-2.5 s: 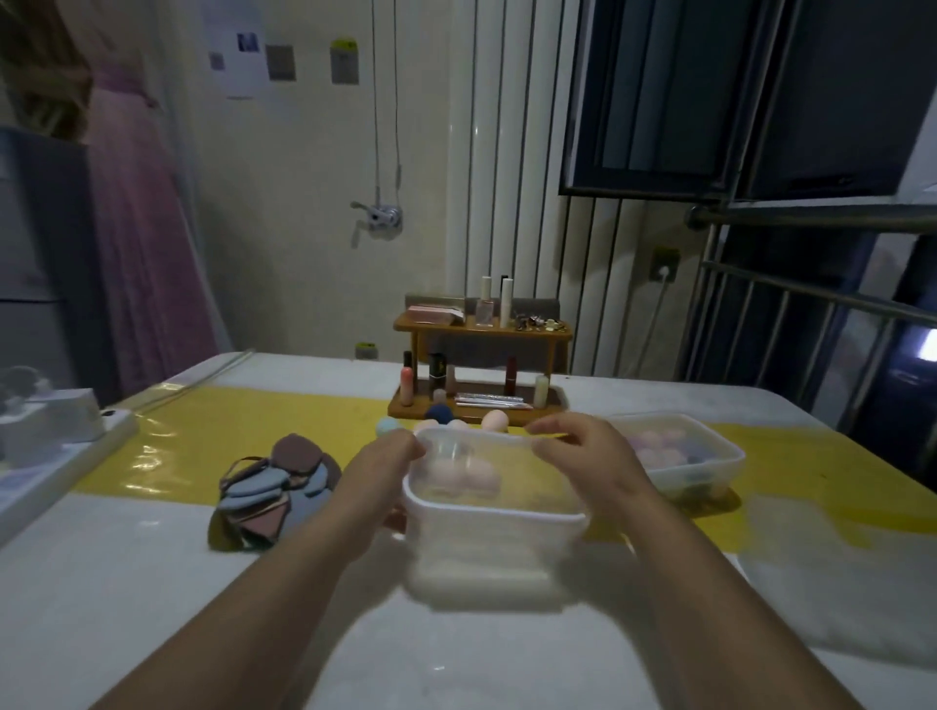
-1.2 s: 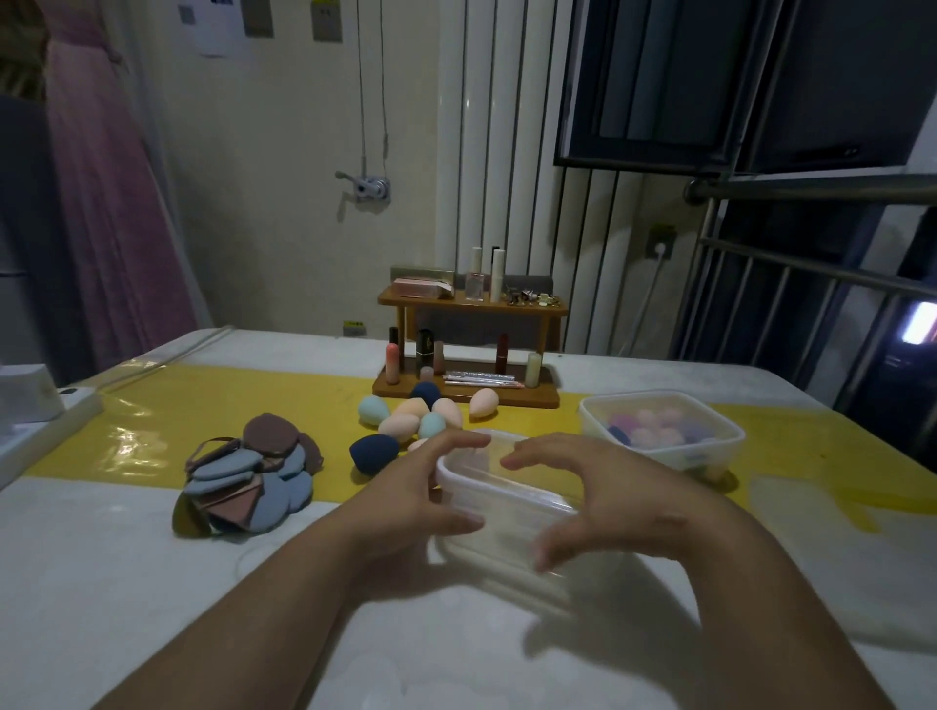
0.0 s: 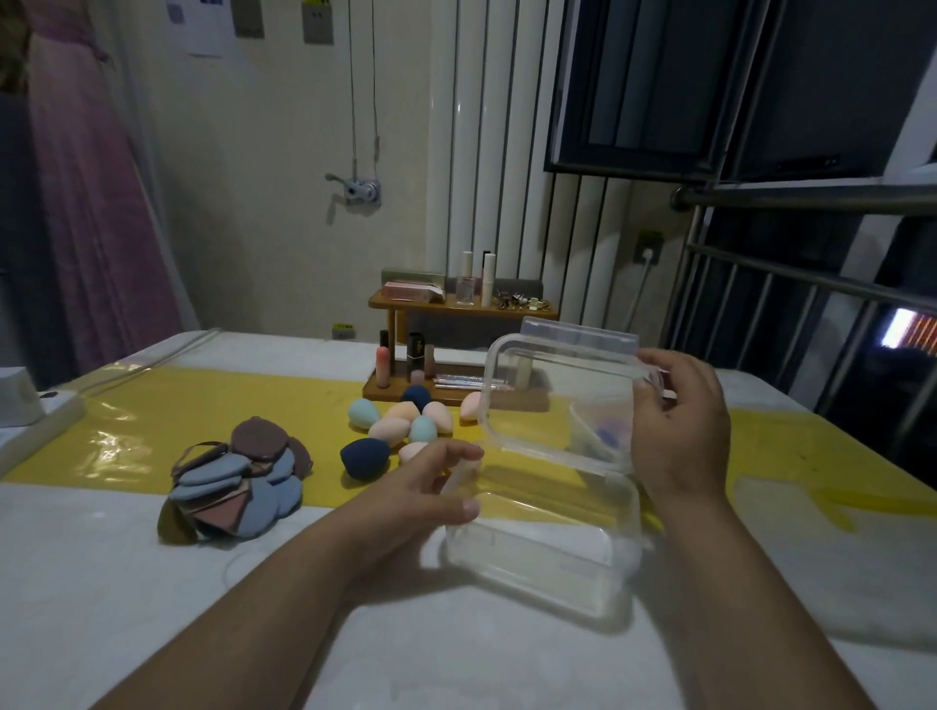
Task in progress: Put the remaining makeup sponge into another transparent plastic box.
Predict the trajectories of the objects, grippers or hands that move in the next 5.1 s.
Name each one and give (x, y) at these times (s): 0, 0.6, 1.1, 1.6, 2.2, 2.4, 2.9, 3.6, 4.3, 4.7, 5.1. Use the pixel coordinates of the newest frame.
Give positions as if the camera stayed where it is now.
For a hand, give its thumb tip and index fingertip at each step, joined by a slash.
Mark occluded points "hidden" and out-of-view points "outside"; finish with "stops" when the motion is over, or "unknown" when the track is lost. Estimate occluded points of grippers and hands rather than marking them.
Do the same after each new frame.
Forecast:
clear plastic box with hinged lid: (548, 505) (547, 509) (542, 512) (541, 515) (540, 515) (541, 513) (569, 519) stops
navy makeup sponge: (365, 458) (365, 458) (365, 458) (374, 451) (405, 427) (446, 428) (488, 452) (518, 481) (516, 492) (514, 493) (515, 499)
left hand: (485, 508)/(489, 454) (484, 513)/(493, 444) (486, 510)/(482, 435) (374, 454)/(366, 415) (413, 432)/(403, 409) (445, 435)/(434, 413) (492, 455)/(482, 429) (491, 487)/(480, 494) stops
right hand: (645, 379)/(637, 352) (649, 417)/(638, 393) (500, 462)/(515, 421) (509, 476)/(512, 423) (518, 463)/(510, 428) (529, 455)/(512, 436) (504, 475)/(489, 422) (530, 489)/(528, 471) (536, 503)/(533, 503) (527, 502)/(534, 509) (523, 498)/(531, 509)

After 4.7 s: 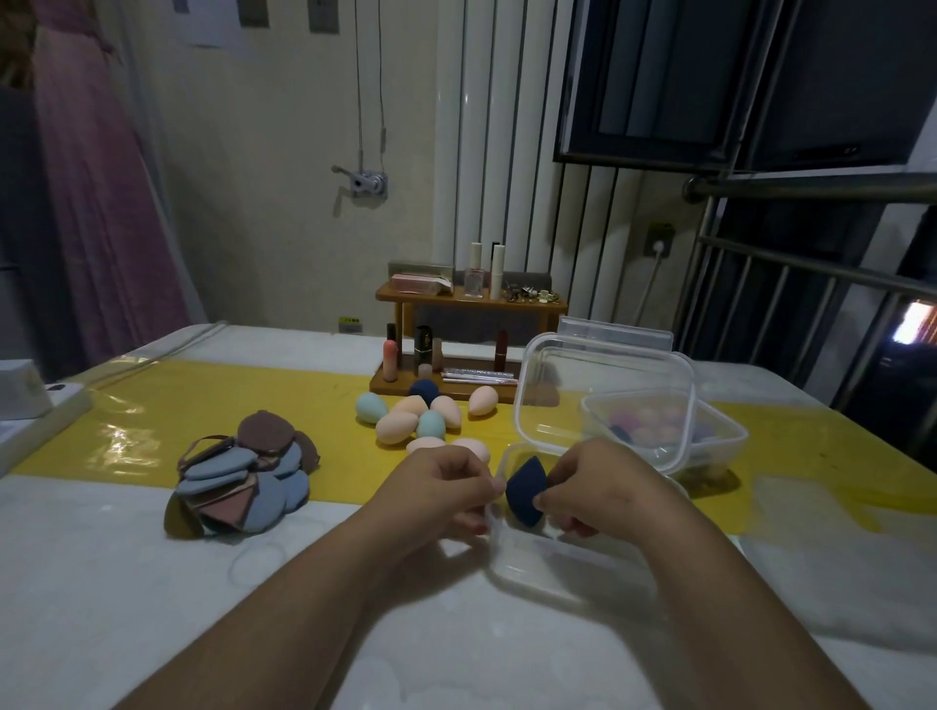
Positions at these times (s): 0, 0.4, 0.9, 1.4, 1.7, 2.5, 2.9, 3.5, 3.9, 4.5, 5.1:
pale pink makeup sponge: (425, 445) (425, 445) (425, 445) (425, 445) (432, 459) (512, 435) (553, 438) (570, 506) stops
left hand: (503, 485)/(491, 494) (504, 484)/(492, 493) (502, 485)/(491, 494) (425, 445)/(422, 415) (431, 459)/(428, 433) (514, 446)/(507, 423) (501, 473)/(506, 470) (501, 471)/(513, 478) (503, 470)/(513, 475) (505, 468)/(512, 469) (457, 474)/(466, 414)
right hand: (538, 499)/(545, 506) (534, 495)/(543, 506) (539, 478)/(548, 486) (545, 447)/(536, 449) (544, 451)/(537, 446) (506, 442)/(499, 416) (554, 432)/(558, 432) (568, 509)/(586, 503) (561, 496)/(590, 489) (567, 457)/(560, 448) (585, 464)/(548, 431)

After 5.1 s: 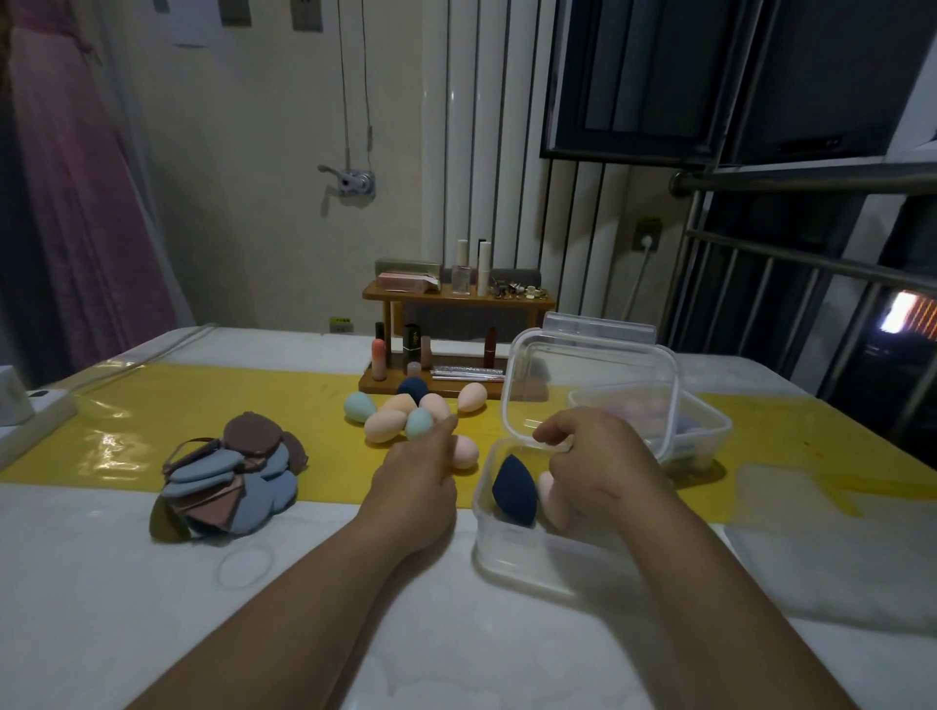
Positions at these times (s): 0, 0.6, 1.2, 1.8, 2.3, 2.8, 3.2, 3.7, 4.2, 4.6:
clear plastic box with hinged lid: (571, 518) (571, 518) (571, 518) (562, 512) (560, 510) (559, 512) (541, 510) stops
pale pink makeup sponge: (461, 452) (453, 430) (507, 430) (556, 419) (579, 485) (572, 494) (555, 492) (558, 491) hidden hidden
left hand: (446, 471)/(454, 411) (454, 436)/(443, 416) (506, 443)/(483, 442) (476, 457)/(474, 453) (472, 457)/(467, 456) (470, 458)/(469, 456) (454, 457)/(457, 452) (454, 459)/(458, 455) (461, 451)/(449, 442) (387, 461)/(376, 402)
right hand: (571, 457)/(535, 425) (571, 459)/(535, 426) (504, 432)/(503, 420) (558, 412)/(569, 407) (579, 484)/(590, 467) (561, 497)/(587, 461) (545, 486)/(555, 474) (574, 471)/(565, 460) (524, 439)/(511, 415) (529, 448)/(510, 418)

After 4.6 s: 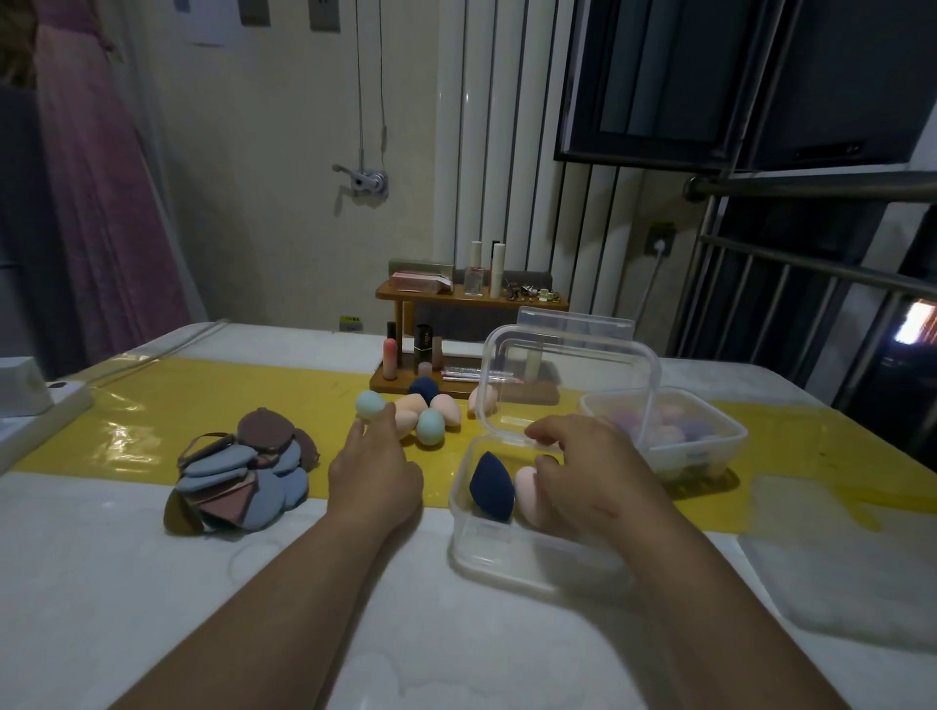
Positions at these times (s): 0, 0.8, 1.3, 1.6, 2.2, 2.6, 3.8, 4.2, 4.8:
pale pink makeup sponge: (401, 425) (481, 427) (506, 442) (567, 415) (604, 489) (604, 497) (600, 508) stops
left hand: (398, 460)/(387, 402) (472, 440)/(476, 412) (488, 452)/(501, 403) (470, 451)/(489, 446) (464, 453)/(488, 446) (464, 453)/(489, 445) (463, 457)/(488, 448) (463, 458)/(488, 448) (465, 456)/(485, 438)
right hand: (541, 451)/(522, 421) (543, 424)/(523, 416) (513, 441)/(520, 404) (570, 422)/(557, 370) (600, 501)/(594, 475) (612, 503)/(598, 471) (594, 483)/(599, 475) (602, 502)/(595, 473) (575, 455)/(565, 452)

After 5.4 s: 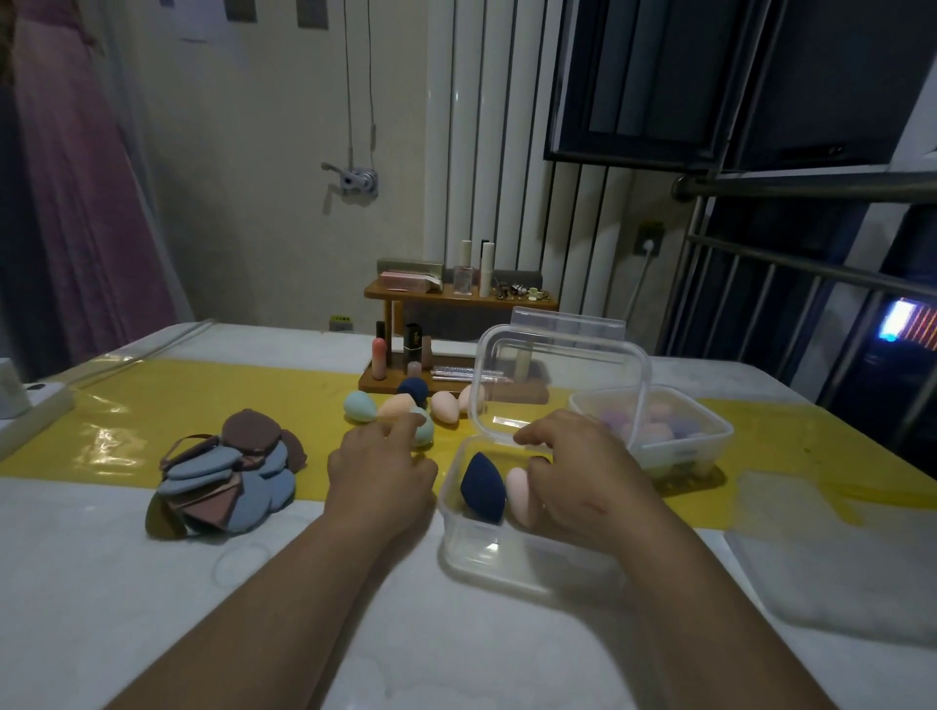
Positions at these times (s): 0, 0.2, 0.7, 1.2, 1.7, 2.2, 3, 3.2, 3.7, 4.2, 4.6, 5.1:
mint green makeup sponge: (422, 427) (419, 427) (414, 433) (473, 429) (492, 455) (472, 512) (471, 518) stops
peach makeup sponge: (395, 407) (395, 407) (395, 407) (395, 407) (395, 407) (395, 407) (395, 407) (395, 407) (395, 407) (395, 407) (410, 405) (457, 412)
left hand: (421, 450)/(416, 409) (436, 458)/(423, 414) (413, 439)/(412, 412) (465, 432)/(455, 391) (443, 451)/(471, 435) (442, 461)/(469, 449) (444, 460)/(469, 448) (443, 460)/(470, 449) (442, 447)/(454, 423) (420, 445)/(423, 407) (424, 440)/(406, 408) (442, 424)/(462, 424)
right hand: (538, 452)/(511, 426) (536, 451)/(508, 425) (536, 452)/(509, 428) (499, 434)/(489, 396) (499, 453)/(509, 430) (478, 501)/(496, 495) (482, 511)/(486, 507) (488, 484)/(491, 485) (519, 445)/(501, 429) stops

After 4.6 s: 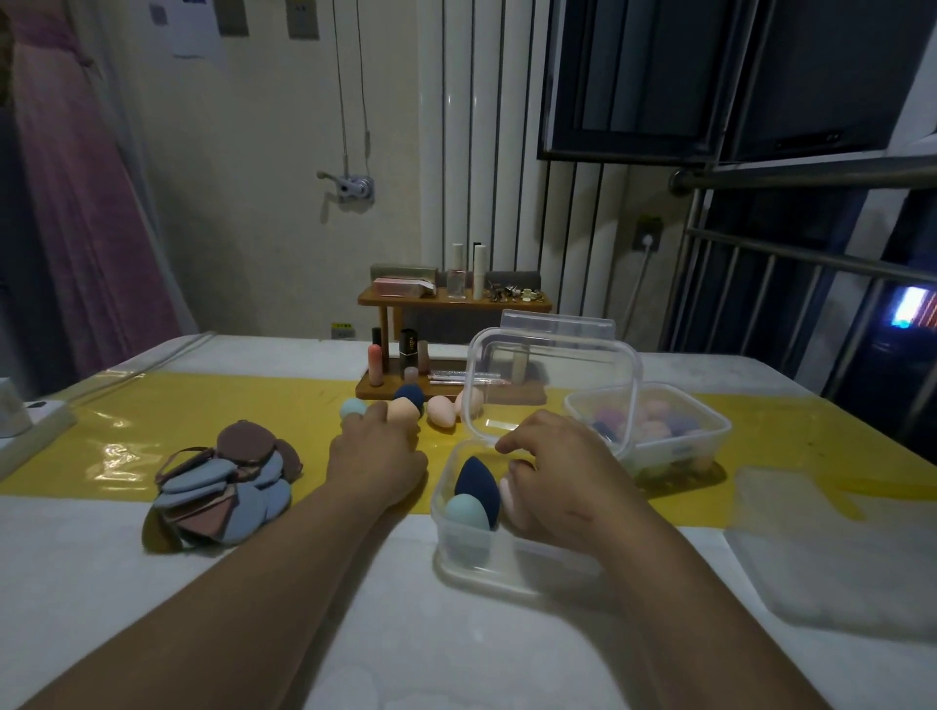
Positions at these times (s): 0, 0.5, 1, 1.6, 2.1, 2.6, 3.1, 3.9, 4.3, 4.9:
peach makeup sponge: (401, 411) (444, 418) (493, 447) (504, 512) (498, 529) stops
mint green makeup sponge: (353, 410) (353, 410) (353, 410) (353, 410) (353, 410) (353, 410) (353, 410) (354, 406) (397, 400) (512, 434)
left hand: (419, 445)/(401, 414) (433, 429)/(453, 429) (464, 459)/(470, 445) (448, 467)/(468, 458) (448, 468)/(469, 459) (448, 467)/(469, 460) (453, 447)/(456, 428) (388, 431)/(371, 411) (395, 413)/(402, 395) (477, 455)/(483, 429)
right hand: (513, 449)/(491, 434) (508, 448)/(490, 431) (503, 442)/(502, 419) (513, 502)/(503, 486) (504, 529)/(498, 502) (498, 480)/(491, 480) (526, 452)/(500, 426) (525, 454)/(498, 422) (530, 455)/(500, 427) (517, 429)/(515, 415)

